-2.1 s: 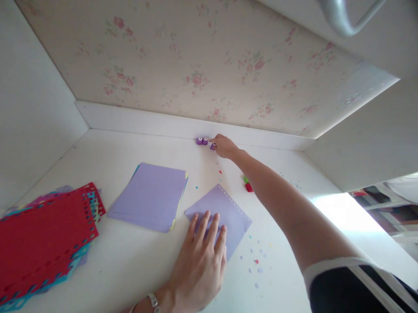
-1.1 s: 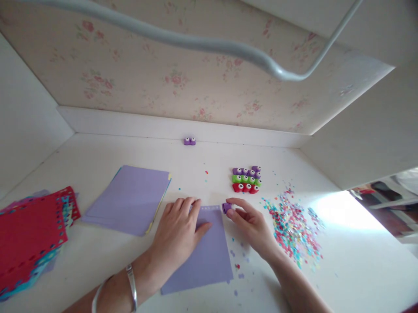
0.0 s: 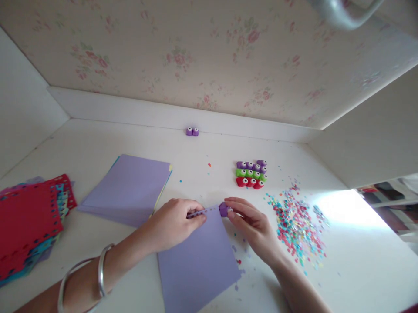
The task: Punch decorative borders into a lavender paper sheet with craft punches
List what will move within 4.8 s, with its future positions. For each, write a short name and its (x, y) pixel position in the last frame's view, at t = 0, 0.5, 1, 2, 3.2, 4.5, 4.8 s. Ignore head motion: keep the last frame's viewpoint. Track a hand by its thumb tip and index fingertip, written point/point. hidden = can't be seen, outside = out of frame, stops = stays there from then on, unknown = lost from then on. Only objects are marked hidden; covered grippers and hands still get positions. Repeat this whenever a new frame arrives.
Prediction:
lavender paper sheet with punched border: (197, 258) (195, 262) (200, 270) (196, 265) (195, 278) (195, 271) (195, 271)
purple craft punch: (224, 210) (220, 214) (216, 224) (214, 224) (223, 228) (255, 161) (253, 163)
left hand: (206, 216)/(204, 223) (206, 219)/(205, 225) (202, 227)/(207, 225) (201, 234)/(210, 227) (204, 239)/(209, 227) stops
right hand: (231, 212)/(223, 207) (225, 219)/(219, 212) (221, 226)/(215, 222) (215, 222)/(220, 223) (228, 220)/(239, 227) (258, 159)/(254, 159) (259, 157)/(252, 155)

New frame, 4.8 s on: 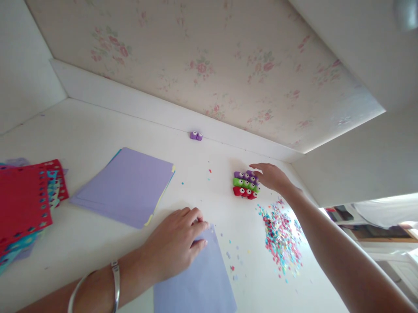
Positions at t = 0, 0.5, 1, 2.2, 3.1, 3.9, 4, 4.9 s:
lavender paper sheet with punched border: (194, 276) (192, 276) (191, 281) (198, 283) (195, 284) (194, 286) (193, 286) (192, 275)
purple craft punch: (199, 136) (199, 136) (211, 151) (226, 235) (218, 239) (216, 239) (216, 238) (217, 234)
left hand: (204, 241)/(210, 230) (204, 242)/(210, 230) (204, 245)/(210, 233) (210, 233)/(212, 231) (213, 283)/(215, 264) (216, 303)/(214, 274) (216, 300)/(214, 274) (220, 278)/(225, 253)
right hand: (256, 170)/(249, 167) (203, 143)/(198, 129) (214, 154)/(211, 149) (233, 246)/(230, 236) (225, 236)/(238, 247) (214, 244)/(237, 256) (215, 243)/(237, 256) (222, 245)/(232, 251)

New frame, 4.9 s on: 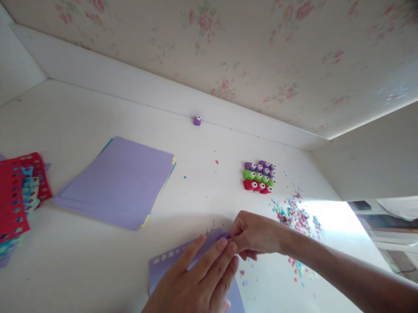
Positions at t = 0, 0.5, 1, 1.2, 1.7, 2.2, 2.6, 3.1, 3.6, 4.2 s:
lavender paper sheet with punched border: (196, 287) (198, 296) (198, 307) outside (200, 306) (200, 299) (199, 297) (196, 296) (197, 297) (185, 285)
purple craft punch: (225, 238) (225, 240) (227, 246) (226, 251) (256, 219) (262, 158) (259, 160) hidden hidden (257, 162)
purple craft punch: (197, 121) (197, 121) (197, 121) (197, 121) (197, 121) (197, 121) (197, 121) (197, 121) (204, 131) (234, 207)
left hand: (229, 292)/(235, 262) (230, 286)/(234, 254) (223, 300)/(235, 271) (224, 307)/(228, 277) (219, 299)/(219, 277) (218, 291)/(217, 274) (217, 288)/(217, 273) (215, 285)/(215, 271) (206, 265)/(212, 250) (193, 251)/(201, 225)
right hand: (231, 252)/(244, 260) (231, 252)/(242, 260) (235, 254)/(244, 263) (232, 249)/(233, 237) (260, 224)/(250, 214) (263, 159)/(260, 156) (264, 157)/(258, 157) (213, 135)/(207, 128) (200, 132)/(201, 129) (244, 212)/(239, 203)

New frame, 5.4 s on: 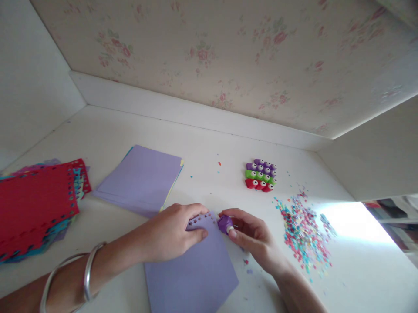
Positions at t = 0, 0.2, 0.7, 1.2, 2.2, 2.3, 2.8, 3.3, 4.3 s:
lavender paper sheet with punched border: (189, 265) (190, 267) (192, 272) (194, 283) (193, 283) (192, 283) (192, 285) (191, 280) (185, 263)
purple craft punch: (225, 224) (225, 225) (216, 233) (214, 238) (215, 238) (214, 237) (213, 239) (214, 238) (224, 244)
left hand: (206, 231)/(211, 219) (207, 234)/(212, 222) (205, 237)/(215, 223) (202, 238)/(212, 227) (201, 239)/(213, 226) (202, 239)/(213, 227) (202, 240)/(211, 229) (205, 241)/(214, 228) (195, 266)/(201, 255)
right hand: (228, 231)/(222, 216) (228, 232)/(222, 217) (216, 241)/(212, 227) (216, 237)/(221, 241) (214, 238)/(231, 256) (214, 239)/(231, 256) (215, 237)/(235, 256) (219, 242)/(235, 251) (228, 244)/(241, 248)

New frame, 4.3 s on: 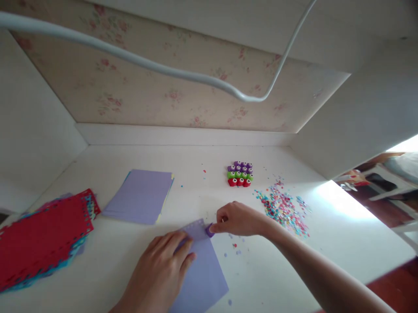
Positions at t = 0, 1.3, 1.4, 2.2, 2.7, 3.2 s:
lavender paper sheet with punched border: (191, 270) (183, 263) (183, 263) (177, 259) stops
purple craft punch: (242, 163) (242, 163) (242, 163) (242, 163) (231, 160) (201, 147)
purple craft punch: (237, 163) (237, 163) (237, 163) (237, 163) (226, 160) (196, 148)
purple craft punch: (210, 230) (233, 161) (233, 161) (233, 163) (221, 159) (190, 147)
cluster of red, green and purple craft punches: (240, 176) (240, 176) (240, 176) (240, 176) (227, 170) (196, 157)
left hand: (189, 250)/(195, 243) (178, 245)/(182, 237) (178, 244)/(183, 237) (228, 205)/(218, 185) (233, 179)/(218, 161) (198, 164)/(188, 151)
right hand: (212, 229)/(224, 231) (235, 160)/(232, 159) (235, 161)/(231, 160) (250, 165)/(249, 159) (240, 153)/(235, 153) (208, 140)/(206, 140)

